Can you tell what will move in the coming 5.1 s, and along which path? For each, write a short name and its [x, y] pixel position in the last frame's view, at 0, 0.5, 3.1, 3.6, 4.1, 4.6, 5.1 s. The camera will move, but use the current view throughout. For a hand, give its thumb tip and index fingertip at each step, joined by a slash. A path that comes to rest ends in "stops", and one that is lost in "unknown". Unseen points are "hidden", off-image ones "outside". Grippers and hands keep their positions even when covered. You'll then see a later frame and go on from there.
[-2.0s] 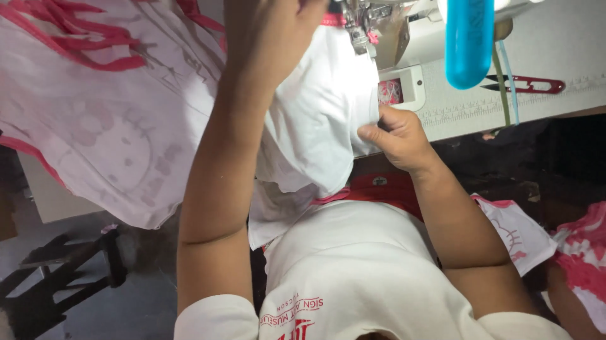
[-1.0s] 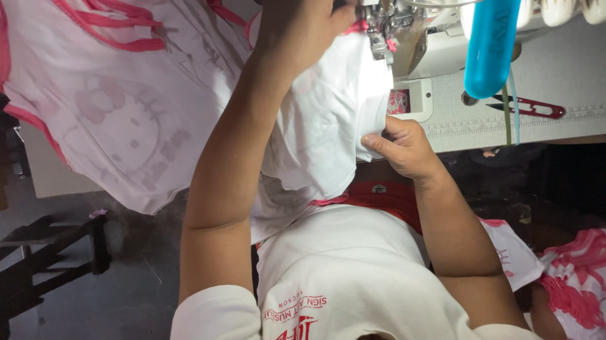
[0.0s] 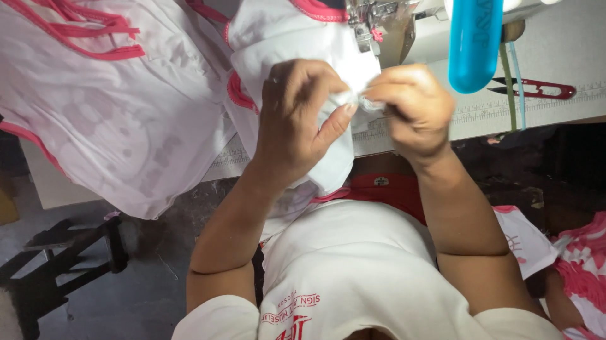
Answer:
white Hello Kitty top with pink trim: [294, 61] [305, 80] hidden hidden [286, 110] [295, 128] [313, 113]
left hand: [351, 103]/[342, 95] [353, 126]/[362, 127] unknown
right hand: [387, 87]/[373, 94] [429, 92]/[431, 91] [404, 110]/[382, 99] [390, 98]/[394, 85] [341, 132]/[331, 116] [359, 131]/[364, 132] [375, 115]/[374, 106]

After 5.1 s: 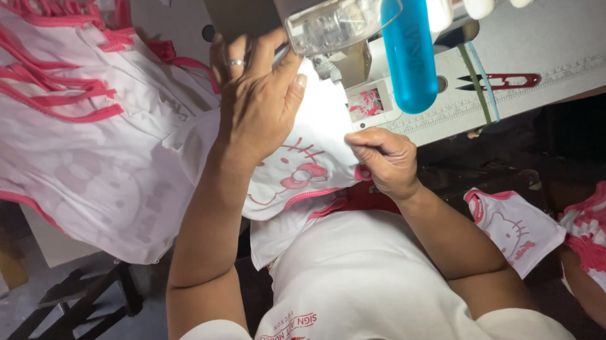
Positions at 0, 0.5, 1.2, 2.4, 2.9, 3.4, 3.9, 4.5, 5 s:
white Hello Kitty top with pink trim: [294, 161] [268, 130] [312, 191] [290, 208] stops
white Hello Kitty top with pink trim: [90, 165] [90, 165] [90, 165] [106, 199] [92, 203] [74, 226] [83, 220] [160, 186] [276, 154]
left hand: [299, 77]/[302, 55] [236, 19]/[236, 17] [238, 214]/[203, 184] [83, 183]/[80, 186] [59, 202]/[70, 196] [8, 230]/[9, 220] [35, 188]/[36, 190] [180, 122]/[178, 130] [315, 108]/[305, 116]
right hand: [354, 146]/[352, 138] [293, 148]/[283, 126] [371, 185]/[369, 180] [80, 132]/[80, 131] [81, 162]/[70, 146] [66, 149]/[69, 145] [82, 162]/[76, 163] [260, 181]/[268, 176] [341, 147]/[341, 149]

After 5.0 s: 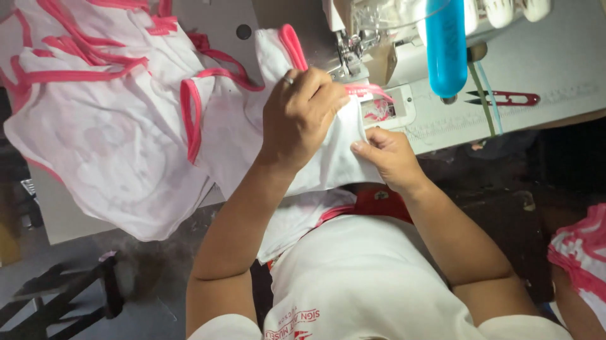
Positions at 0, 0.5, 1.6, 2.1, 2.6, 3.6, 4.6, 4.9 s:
white Hello Kitty top with pink trim: [298, 142] [314, 137] [354, 119] [357, 120] [356, 123] [307, 124] [310, 123] [299, 116]
left hand: [347, 95]/[337, 102] [343, 60]/[337, 74] unknown
right hand: [357, 143]/[357, 146] [364, 137]/[361, 135] [354, 133]/[341, 132] [357, 136]/[342, 135] [359, 138]/[347, 139] [349, 129]/[353, 136] stops

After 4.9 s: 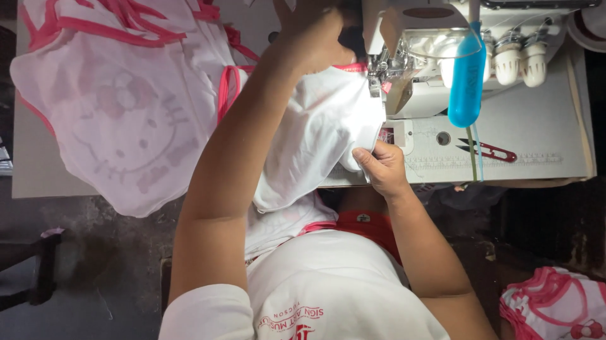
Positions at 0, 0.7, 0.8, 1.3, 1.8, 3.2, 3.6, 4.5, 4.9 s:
white Hello Kitty top with pink trim: [317, 127] [326, 129] [325, 129] [321, 131] [309, 123] [324, 103] [317, 129] [324, 133] [324, 134]
left hand: [350, 57]/[363, 31] [363, 34]/[348, 24] [361, 46]/[360, 35] [360, 59]/[365, 59] [347, 111]/[344, 111] [373, 137]/[372, 137] [378, 196]/[374, 180] [378, 204]/[379, 205] [391, 205]/[398, 203]
right hand: [358, 151]/[360, 160] [358, 152]/[359, 160] [358, 152]/[357, 156] [359, 151]/[356, 153] [356, 167]/[355, 175] [412, 131]/[381, 130] [409, 173]/[370, 173] [376, 188]/[379, 172] [393, 211]/[385, 190]

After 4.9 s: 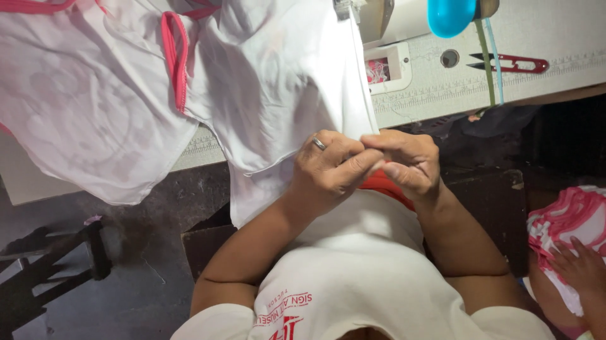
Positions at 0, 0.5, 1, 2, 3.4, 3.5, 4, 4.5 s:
white Hello Kitty top with pink trim: [284, 85] [293, 53] [281, 73] [259, 112] [288, 79] [281, 76] [357, 185] [261, 180]
left hand: [373, 157]/[381, 154] outside unknown
right hand: [383, 160]/[371, 137] [342, 109]/[342, 95] [353, 85]/[351, 64] [343, 113]/[346, 119] [313, 77]/[312, 50] [306, 99]/[302, 83] [410, 195]/[396, 148] [346, 171]/[348, 159]

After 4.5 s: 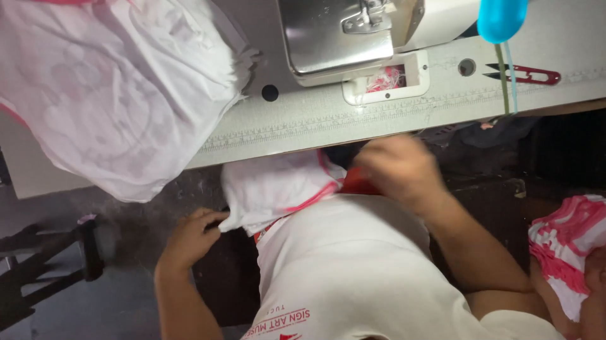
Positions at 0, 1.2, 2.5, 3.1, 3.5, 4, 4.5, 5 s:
white Hello Kitty top with pink trim: [114, 94] [114, 94] [104, 105] [125, 111] [113, 114] [122, 117] [107, 116] [80, 122]
left hand: [213, 229]/[229, 216] [394, 117]/[387, 80] [56, 72]/[51, 68] [86, 97]/[89, 98] [84, 103]/[90, 101] [119, 106]/[130, 109] [78, 97]/[78, 93] [46, 67]/[45, 62]
right hand: [360, 175]/[363, 163] [412, 58]/[407, 54] [189, 117]/[197, 110] [142, 2]/outside [94, 21]/[104, 17] [60, 101]/[61, 82] [97, 31]/[96, 25] [80, 57]/[83, 46]

